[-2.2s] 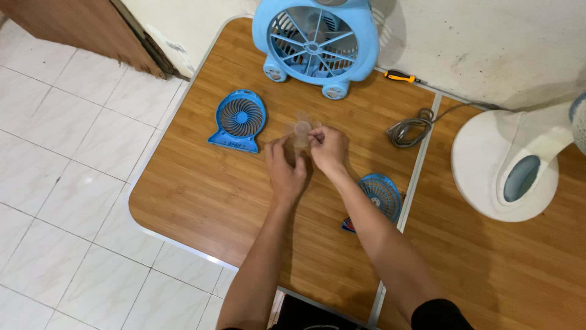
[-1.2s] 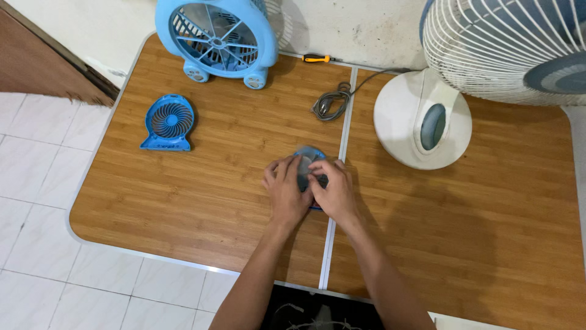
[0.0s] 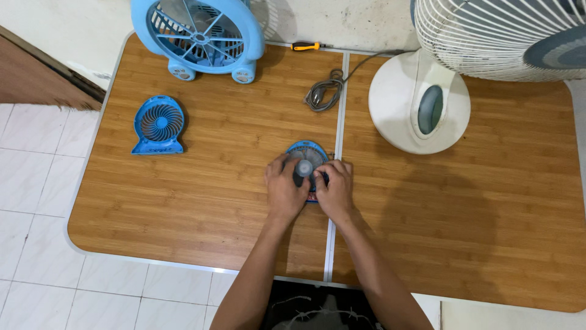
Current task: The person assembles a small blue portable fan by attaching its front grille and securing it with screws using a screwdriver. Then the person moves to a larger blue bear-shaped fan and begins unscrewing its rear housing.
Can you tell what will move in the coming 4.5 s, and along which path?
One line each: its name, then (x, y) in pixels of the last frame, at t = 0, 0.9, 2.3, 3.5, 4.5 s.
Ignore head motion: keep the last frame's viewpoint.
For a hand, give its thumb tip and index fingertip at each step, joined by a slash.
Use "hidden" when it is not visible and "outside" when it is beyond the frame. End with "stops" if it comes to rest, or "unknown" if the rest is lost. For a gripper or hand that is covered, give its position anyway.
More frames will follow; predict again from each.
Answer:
left hand: (306, 178)/(297, 159) (309, 179)/(299, 159) (298, 165)/(287, 149) (302, 171)/(287, 148) (298, 167)/(283, 147)
right hand: (316, 173)/(317, 172) (319, 175)/(310, 165) (313, 167)/(332, 146) (312, 168)/(334, 144) (311, 165)/(324, 148)

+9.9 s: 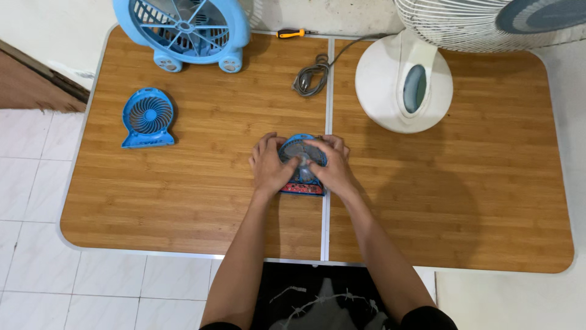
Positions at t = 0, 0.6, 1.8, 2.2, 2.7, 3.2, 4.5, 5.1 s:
clear plastic fan blade: (303, 159) (302, 158) (313, 152) (313, 152) (313, 152) (313, 152) hidden hidden
blue spiral front grille: (148, 118) (148, 118) (148, 118) (148, 118) (159, 109) (212, 115) (306, 159) (303, 161)
left hand: (299, 160)/(283, 140) (297, 161)/(283, 141) (164, 144)/(143, 129) (170, 147)/(137, 133) (159, 147)/(119, 149) (175, 136)/(209, 116) (295, 159)/(279, 141) (294, 158)/(281, 142)
right hand: (308, 166)/(306, 145) (307, 164)/(303, 156) (187, 141)/(173, 127) (180, 143)/(173, 132) (197, 137)/(194, 133) (250, 147)/(251, 142) (322, 155)/(331, 139) (319, 160)/(330, 145)

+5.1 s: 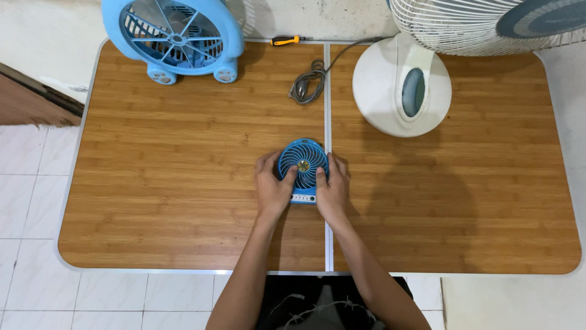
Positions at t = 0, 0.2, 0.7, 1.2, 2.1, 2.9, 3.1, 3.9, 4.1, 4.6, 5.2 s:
small blue fan body: (303, 172) (302, 173) (301, 174) (300, 174) (303, 174) (314, 170) (313, 166) (304, 148) (307, 152) (316, 170) (331, 179)
blue spiral front grille: (303, 170) (302, 170) (300, 170) (300, 171) (302, 172) (314, 168) (312, 165) (304, 151) (307, 155) (316, 173) (331, 180)
left hand: (294, 166)/(280, 151) (293, 167)/(280, 151) (292, 169)/(279, 153) (290, 170)/(280, 151) (295, 170)/(281, 150) (300, 169)/(298, 158) (299, 166)/(297, 155) (294, 152)/(285, 140) (293, 157)/(284, 143) (300, 178)/(293, 157) (317, 163)/(309, 157)
right hand: (319, 168)/(330, 153) (319, 169)/(329, 155) (317, 172)/(327, 156) (316, 171)/(324, 155) (320, 165)/(326, 151) (329, 164)/(329, 152) (330, 167)/(329, 155) (313, 182)/(315, 166) (347, 148)/(352, 131) (358, 144)/(342, 151) (362, 156)/(357, 152)

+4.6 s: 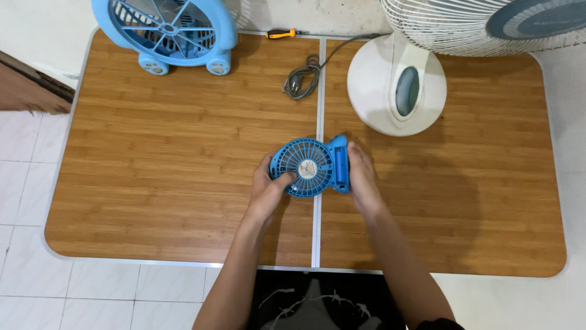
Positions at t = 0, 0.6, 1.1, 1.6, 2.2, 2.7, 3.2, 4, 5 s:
small blue fan body: (309, 167) (325, 176) (324, 174) (323, 173) stops
blue spiral front grille: (309, 170) (324, 178) (324, 176) (323, 175) stops
left hand: (293, 174)/(286, 154) (310, 160)/(303, 154) (309, 157)/(304, 150) (308, 156)/(303, 150) (292, 151)/(290, 144) (298, 161)/(299, 152) (297, 160)/(297, 149) (288, 153)/(281, 141) (286, 56)/(282, 38)
right hand: (353, 142)/(337, 148) (357, 153)/(352, 149) (355, 151)/(351, 148) (356, 151)/(349, 151) (359, 154)/(366, 145) (330, 170)/(334, 154) (332, 168)/(335, 152) (350, 140)/(362, 116) (304, 57)/(298, 39)

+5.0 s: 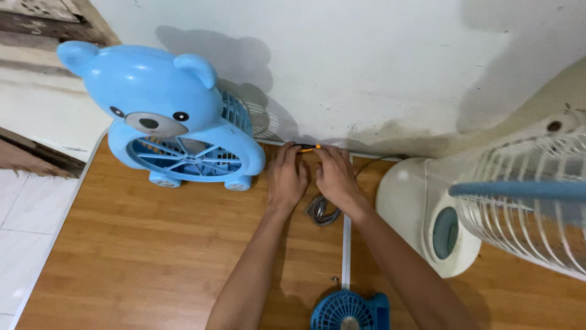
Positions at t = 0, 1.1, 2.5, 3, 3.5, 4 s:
orange and black screwdriver: (309, 148) (301, 211) (285, 271) (283, 268) (318, 282) (347, 290)
tiny metal screw: hidden hidden (326, 265) (330, 261) (377, 269) (361, 290)
left hand: (301, 165)/(298, 147) (288, 206)/(279, 184) (296, 268)/(269, 250) (293, 265)/(267, 249) (327, 278)/(300, 256) (352, 285)/(335, 261)
right hand: (321, 168)/(315, 148) (329, 213)/(332, 205) (330, 273)/(336, 265) (331, 264)/(335, 258) (377, 273)/(381, 269) (361, 294)/(364, 289)

